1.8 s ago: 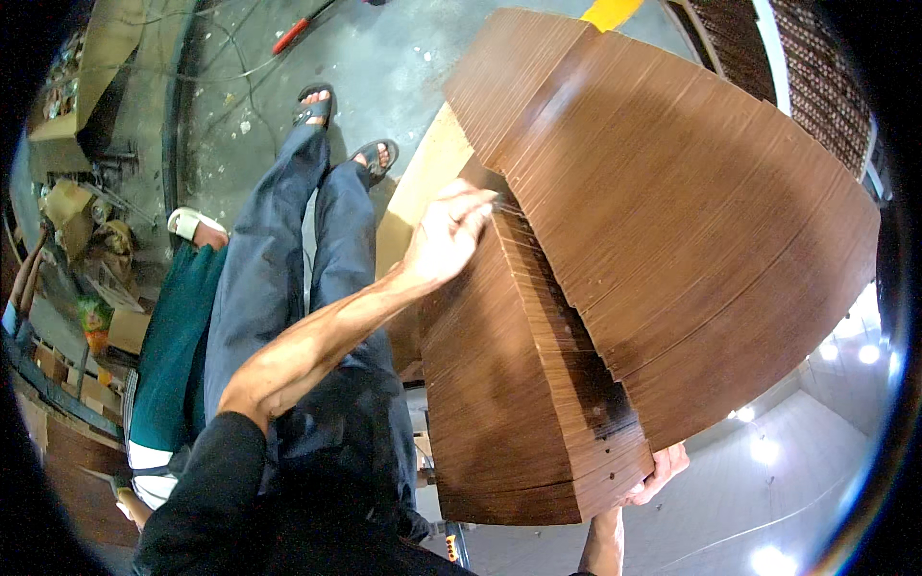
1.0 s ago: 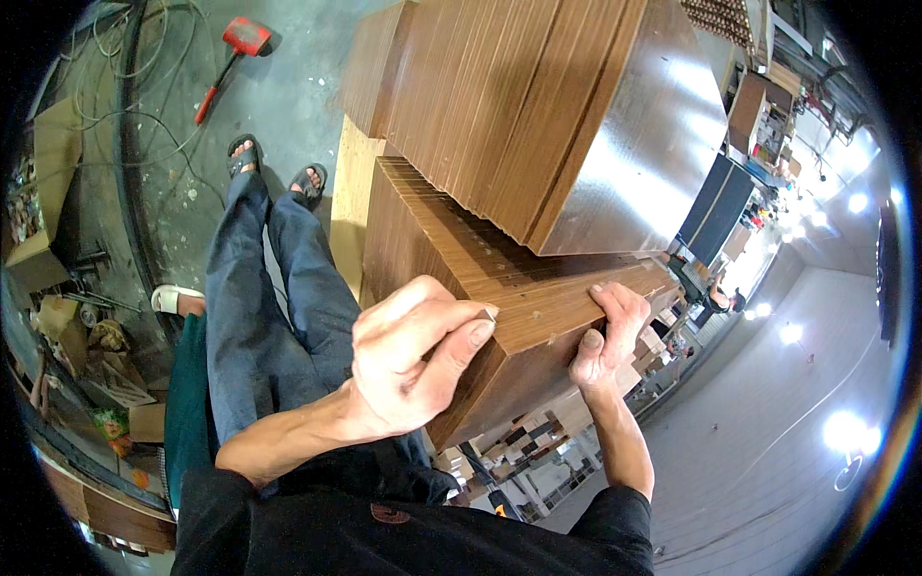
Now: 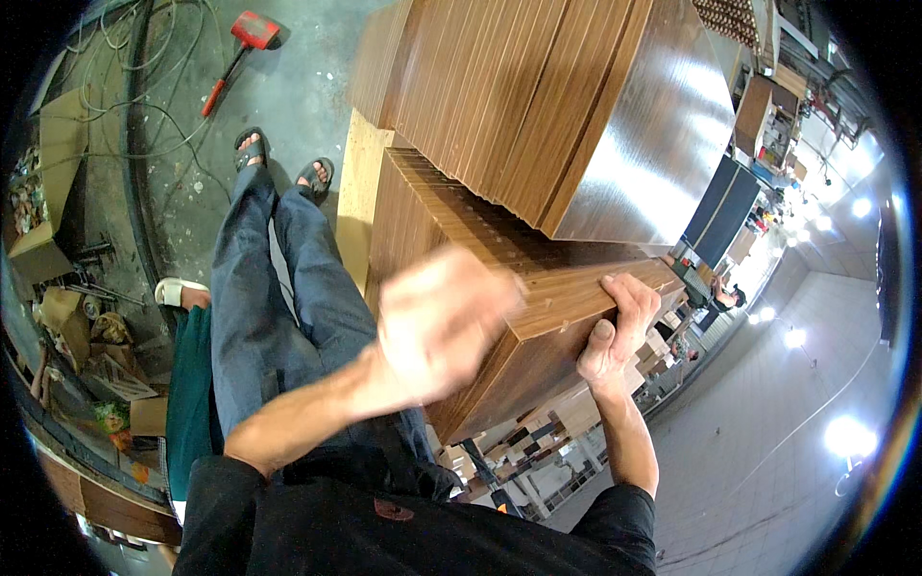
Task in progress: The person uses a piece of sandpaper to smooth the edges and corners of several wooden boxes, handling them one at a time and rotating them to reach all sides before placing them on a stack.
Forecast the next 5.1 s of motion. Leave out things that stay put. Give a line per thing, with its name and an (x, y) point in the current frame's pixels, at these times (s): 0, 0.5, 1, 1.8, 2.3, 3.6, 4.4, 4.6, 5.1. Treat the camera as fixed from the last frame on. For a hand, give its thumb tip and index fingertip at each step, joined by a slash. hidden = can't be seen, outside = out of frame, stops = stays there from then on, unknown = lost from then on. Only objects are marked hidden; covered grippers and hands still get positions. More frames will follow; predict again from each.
small dark piece of sandpaper: (520, 288) (496, 265) (490, 254) (419, 188) (426, 203) (461, 220) (410, 180) (372, 167) (394, 174)
left hand: (507, 301)/(509, 289) (487, 276)/(487, 268) (478, 267)/(477, 253) (418, 197)/(420, 186) (424, 215)/(427, 201) (457, 240)/(458, 228) (409, 185)/(409, 182) (372, 171)/(372, 165) (390, 178)/(392, 177)
right hand: (601, 322)/(609, 281) (602, 318)/(610, 277) (604, 327)/(612, 282) (603, 324)/(611, 284) (602, 325)/(611, 283) (605, 320)/(612, 281) (606, 322)/(612, 281) (609, 326)/(614, 285) (616, 335)/(621, 292)

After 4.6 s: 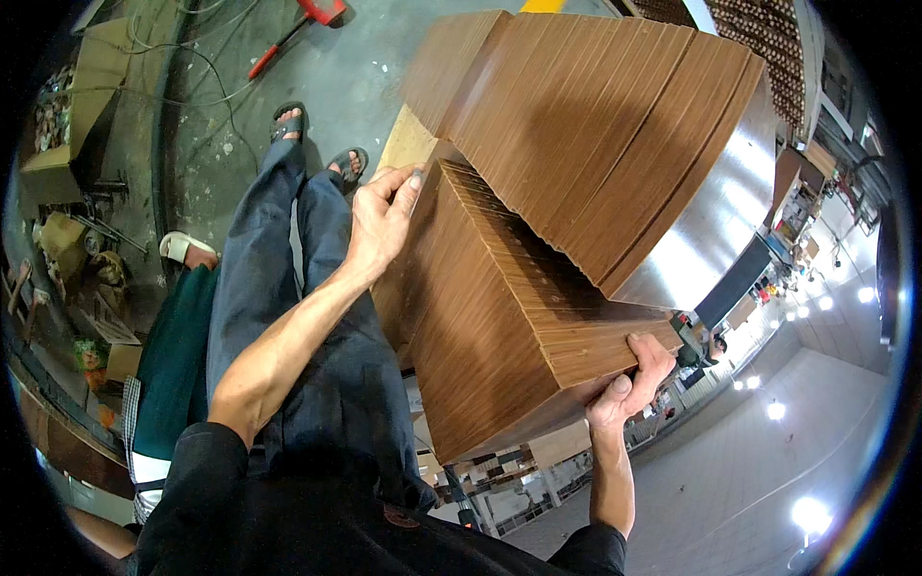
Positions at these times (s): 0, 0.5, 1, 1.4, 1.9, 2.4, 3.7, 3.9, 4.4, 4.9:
small dark piece of sandpaper: (419, 176) (436, 186) (433, 159) (438, 159) (456, 175) (484, 242) (559, 370) (481, 231) (504, 270) (564, 365)
left hand: (420, 180)/(419, 173) (432, 189)/(433, 188) (429, 163)/(429, 158) (435, 165)/(437, 159) (446, 180)/(449, 175) (480, 256)/(486, 243) (545, 379)/(553, 363) (479, 240)/(473, 241) (502, 282)/(493, 278) (555, 369)/(548, 365)
right hand: (622, 379)/(631, 340) (627, 389)/(636, 348) (627, 400)/(640, 356) (629, 402)/(641, 358) (629, 406)/(643, 361) (628, 400)/(636, 360) (619, 394)/(630, 351) (624, 390)/(634, 349) (615, 384)/(628, 346) (615, 376)/(627, 339)

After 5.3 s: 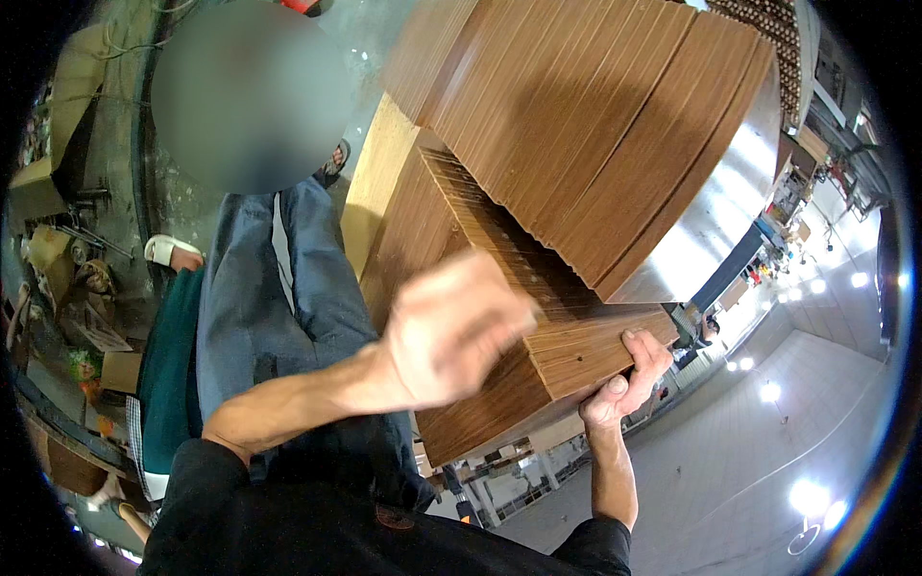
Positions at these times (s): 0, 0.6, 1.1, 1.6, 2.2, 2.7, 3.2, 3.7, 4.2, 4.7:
small dark piece of sandpaper: (534, 312) (453, 201) (412, 161) (407, 154) (416, 144) (423, 151) (432, 159) (485, 261) (414, 146) (428, 161)
left hand: (523, 320)/(513, 314) (450, 210)/(441, 209) (407, 164)/(406, 163) (404, 158)/(406, 150) (414, 153)/(416, 146) (417, 159)/(422, 151) (419, 164)/(423, 156) (465, 284)/(482, 261) (408, 150)/(414, 145) (420, 162)/(426, 157)
right hand: (616, 377)/(627, 336) (618, 382)/(628, 340) (625, 392)/(635, 347) (622, 405)/(639, 357) (624, 401)/(639, 359) (612, 425)/(651, 364) (624, 420)/(650, 366) (616, 406)/(641, 353) (620, 413)/(634, 367) (609, 411)/(627, 372)

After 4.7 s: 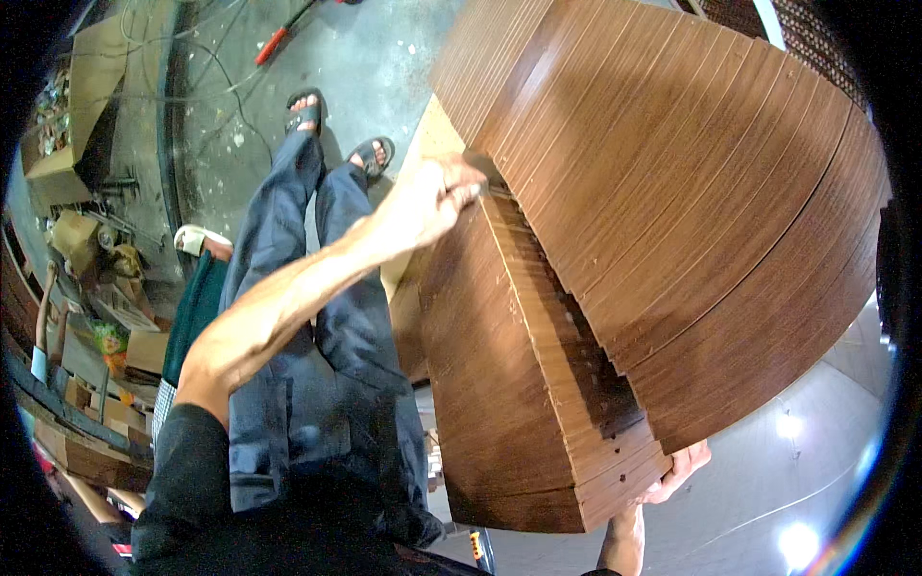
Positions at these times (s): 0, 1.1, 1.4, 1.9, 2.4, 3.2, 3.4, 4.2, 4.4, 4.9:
small dark piece of sandpaper: (481, 187) (495, 215) (491, 216) (519, 266) (530, 303) (597, 475) (509, 474) (521, 504) (523, 506) (525, 486)
left hand: (471, 189)/(478, 182) (485, 218)/(491, 212) (478, 224)/(485, 218) (486, 269)/(510, 266) (503, 312)/(517, 294) (576, 487)/(589, 473) (504, 487)/(504, 466) (507, 502)/(517, 497) (508, 504)/(519, 502) (518, 489)/(520, 479)
right hand: (632, 480)/(659, 439) (644, 482)/(668, 430) (646, 479)/(666, 425) (645, 473)/(664, 422) (638, 464)/(661, 418) (640, 456)/(661, 415) (638, 456)/(661, 415) (575, 481)/(618, 426) (579, 483)/(618, 428) (593, 495)/(615, 425)

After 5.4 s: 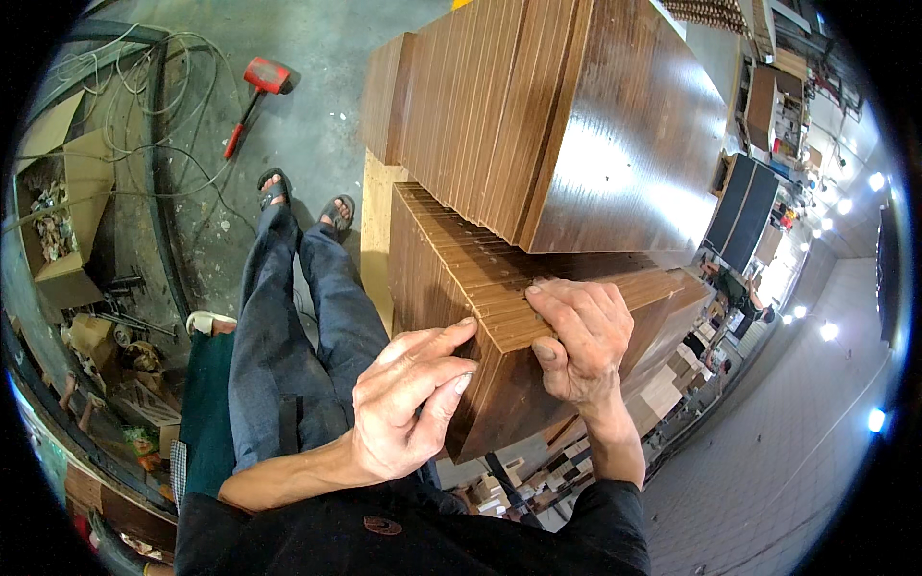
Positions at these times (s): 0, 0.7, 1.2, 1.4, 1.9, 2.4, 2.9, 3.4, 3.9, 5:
small dark piece of sandpaper: (471, 373) (465, 364) (424, 303) (419, 299) (453, 314) (485, 285) (472, 261) (497, 309) (464, 252) (445, 242)
left hand: (470, 380)/(469, 367) (462, 369)/(459, 355) (422, 312)/(421, 301) (417, 308)/(417, 297) (451, 324)/(452, 311) (470, 289)/(468, 282) (463, 273)/(461, 267) (485, 315)/(483, 305) (456, 263)/(452, 256) (444, 252)/(441, 249)
right hand: (533, 342)/(540, 295) (530, 340)/(538, 295) (477, 383)/(526, 299) (469, 370)/(508, 314) (499, 368)/(527, 310) (538, 353)/(551, 314) stops

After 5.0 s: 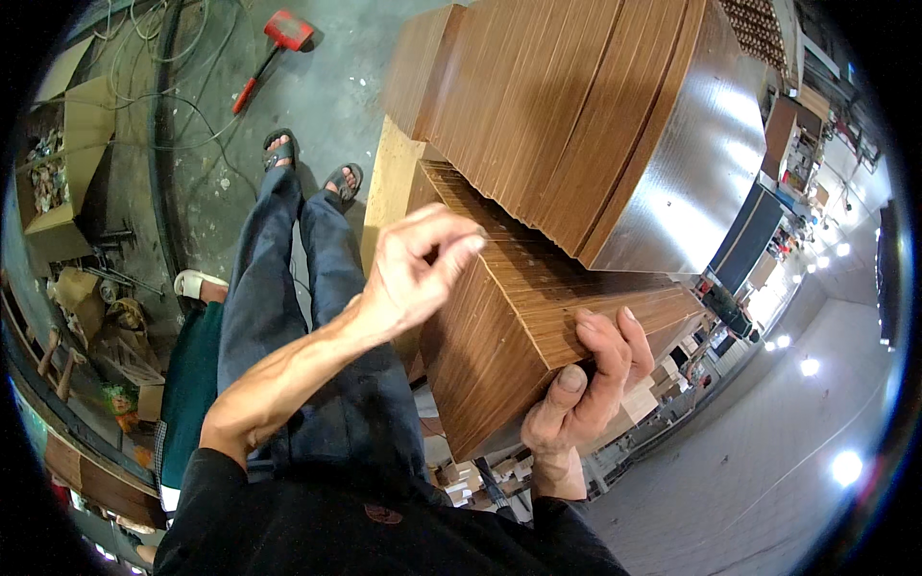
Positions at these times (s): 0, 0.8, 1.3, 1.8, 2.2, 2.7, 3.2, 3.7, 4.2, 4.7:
small dark piece of sandpaper: (481, 236) (440, 176) (440, 173) (413, 152) (417, 153) (423, 161) (426, 160) (427, 161) (433, 165) (437, 168)
left hand: (480, 247)/(476, 242) (439, 186)/(436, 186) (439, 182)/(436, 181) (412, 154)/(413, 157) (418, 159)/(419, 159) (419, 167)/(421, 165) (421, 167)/(425, 164) (425, 164)/(426, 161) (426, 169)/(427, 167) (432, 172)/(432, 172)
right hand: (575, 366)/(585, 328) (581, 376)/(588, 344) (589, 394)/(602, 363) (606, 395)/(616, 350) (611, 384)/(619, 341) (609, 378)/(617, 336) (607, 385)/(612, 342) (607, 393)/(612, 348) (597, 406)/(603, 361) (592, 411)/(596, 366)

